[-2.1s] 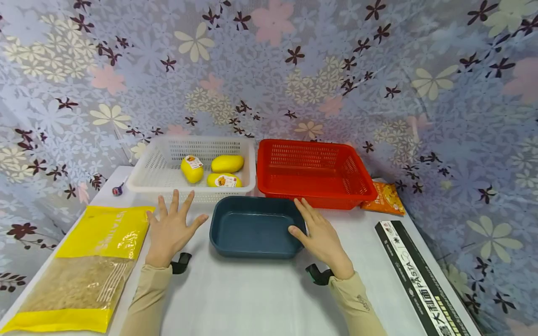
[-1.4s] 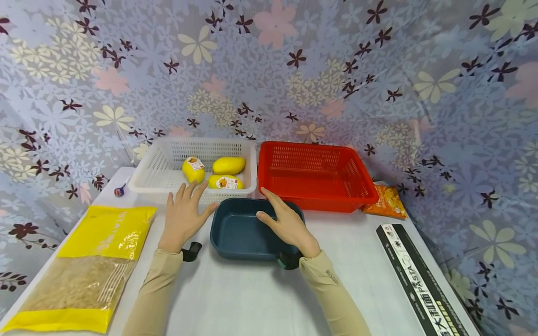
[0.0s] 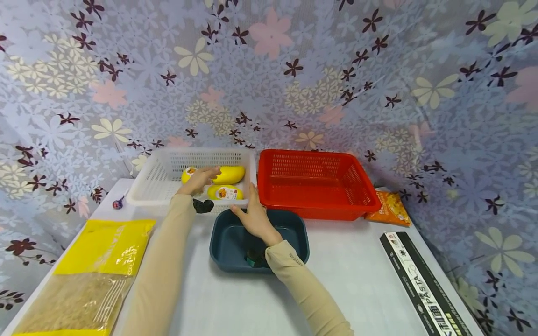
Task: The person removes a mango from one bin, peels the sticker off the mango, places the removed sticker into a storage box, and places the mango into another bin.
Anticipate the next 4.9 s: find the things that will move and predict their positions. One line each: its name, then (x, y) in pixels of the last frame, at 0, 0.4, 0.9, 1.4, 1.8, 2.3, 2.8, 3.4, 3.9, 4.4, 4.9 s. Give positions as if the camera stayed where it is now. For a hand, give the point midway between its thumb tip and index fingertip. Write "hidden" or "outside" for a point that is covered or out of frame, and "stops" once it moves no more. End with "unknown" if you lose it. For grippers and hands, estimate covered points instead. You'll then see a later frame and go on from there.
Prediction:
yellow mango: (226, 193) (226, 193) (226, 193) (227, 196) (229, 197) (230, 193) (227, 185) (228, 180) (229, 189) (239, 217) (248, 243)
white printed fruit sticker: (226, 193) (226, 193) (226, 193) (225, 196) (232, 197) (234, 193) (231, 181) (231, 177) (233, 187) (245, 214) (253, 242)
left hand: (228, 170) (228, 173) (232, 178) (238, 190) (236, 195) (237, 190) (235, 182) (235, 177) (235, 185) (247, 211) (256, 238)

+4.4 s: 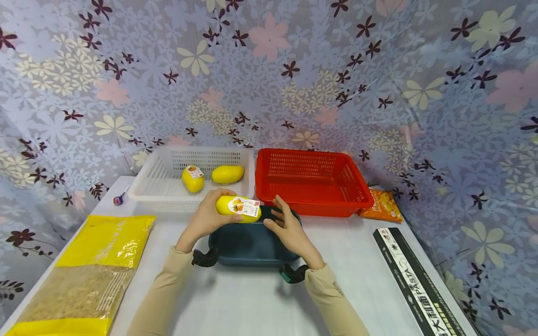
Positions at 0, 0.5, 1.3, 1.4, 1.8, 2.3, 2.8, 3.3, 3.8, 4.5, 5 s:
yellow mango: (238, 209) (246, 233) (257, 289) (256, 292) (250, 300) (252, 299) (251, 300) (252, 302) stops
white printed fruit sticker: (244, 206) (251, 233) (265, 293) (264, 295) (259, 304) (258, 303) (255, 306) (257, 307) (261, 308) (262, 309) (261, 313)
left hand: (245, 206) (253, 231) (267, 287) (267, 291) (261, 299) (259, 297) (258, 300) (260, 302) (262, 303) stops
right hand: (278, 206) (294, 213) (303, 235) (304, 238) (300, 257) (287, 277) (280, 296) (279, 301) (281, 301) (281, 305) (281, 309)

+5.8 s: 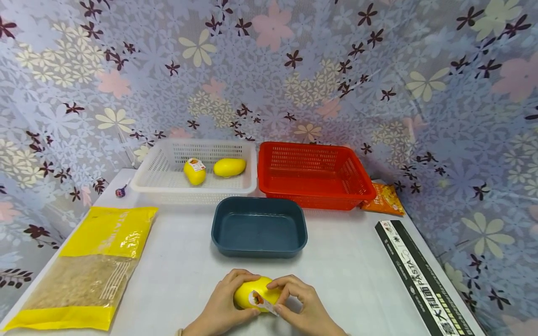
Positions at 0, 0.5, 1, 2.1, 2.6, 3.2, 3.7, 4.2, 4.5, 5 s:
white printed fruit sticker: (261, 301) (267, 315) (267, 309) (281, 285) (288, 257) (286, 238) (285, 225) (283, 220) (282, 222) (283, 224)
right hand: (283, 304) (287, 300) (288, 297) (300, 274) (305, 250) (303, 231) (300, 220) (298, 213) (295, 216) (293, 217)

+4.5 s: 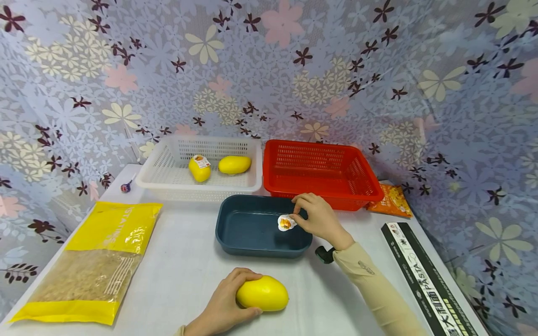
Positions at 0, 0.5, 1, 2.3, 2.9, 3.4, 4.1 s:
right hand: (300, 216) (298, 217) (293, 220) (283, 215) (282, 214) (292, 208) (313, 203)

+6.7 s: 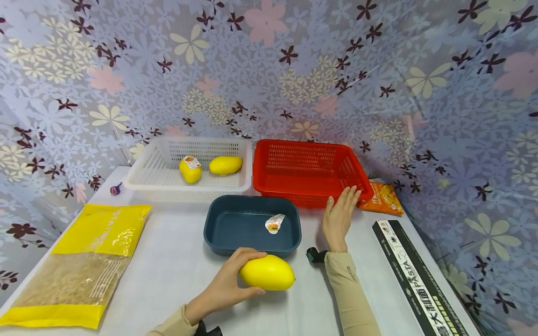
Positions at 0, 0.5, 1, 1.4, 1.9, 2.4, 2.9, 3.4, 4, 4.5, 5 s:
yellow mango: (267, 273) (265, 245) (264, 205) (272, 190) (273, 191) (272, 190) (275, 187) (276, 182) (281, 176) (286, 171) (289, 172)
left hand: (273, 271) (272, 245) (270, 205) (277, 190) (278, 189) (277, 189) (280, 187) (281, 183) (286, 175) (291, 171) (293, 172)

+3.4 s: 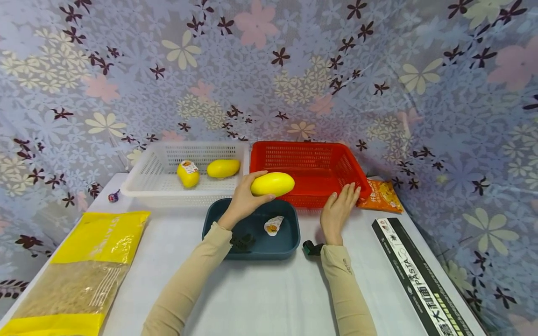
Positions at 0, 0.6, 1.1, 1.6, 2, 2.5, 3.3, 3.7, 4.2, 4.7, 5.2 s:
yellow mango: (272, 184) (277, 177) (282, 172) (285, 173) (285, 181) (284, 187) stops
left hand: (277, 184) (282, 176) (287, 172) (289, 173) (290, 173) (289, 173) (264, 173) (232, 172) (191, 179) (176, 184) (170, 185)

